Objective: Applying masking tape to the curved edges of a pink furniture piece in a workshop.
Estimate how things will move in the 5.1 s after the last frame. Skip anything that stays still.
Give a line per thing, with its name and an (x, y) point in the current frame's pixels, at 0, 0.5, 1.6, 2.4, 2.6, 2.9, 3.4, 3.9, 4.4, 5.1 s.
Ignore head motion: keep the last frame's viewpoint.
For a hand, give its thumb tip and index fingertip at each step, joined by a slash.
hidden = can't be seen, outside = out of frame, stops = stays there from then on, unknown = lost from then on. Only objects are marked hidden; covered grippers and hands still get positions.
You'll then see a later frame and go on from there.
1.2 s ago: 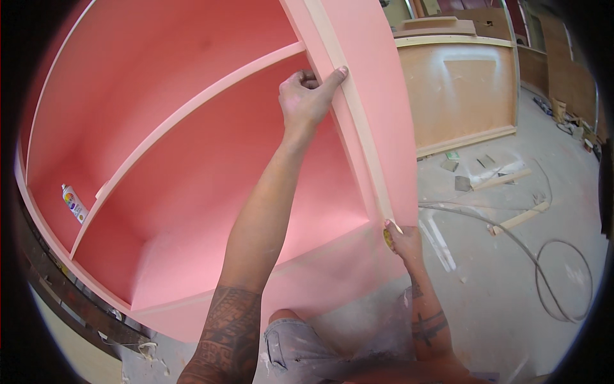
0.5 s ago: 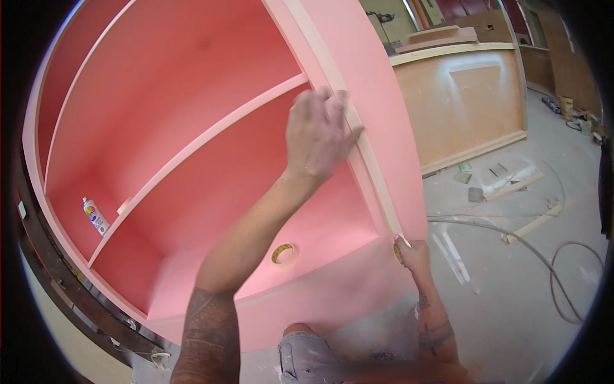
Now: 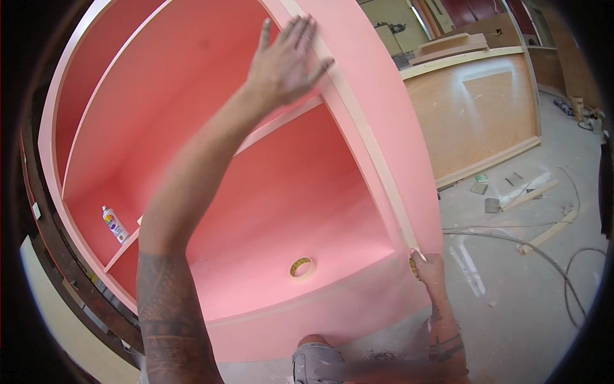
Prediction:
left hand: (330, 63)/(312, 19) (306, 13)/outside (396, 188)/(373, 186) (396, 187)/(376, 187) (396, 188)/(377, 188) (396, 187)/(377, 187) (383, 142)/(351, 141) (410, 233)/(385, 220) (409, 232)/(390, 224) (410, 232)/(391, 223)

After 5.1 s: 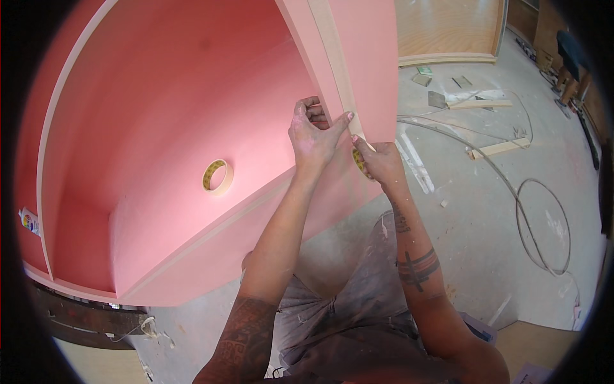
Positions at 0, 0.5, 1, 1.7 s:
left hand: (352, 114)/(324, 103) (340, 83)/(308, 72) (356, 124)/(335, 108) (360, 128)/(338, 107)

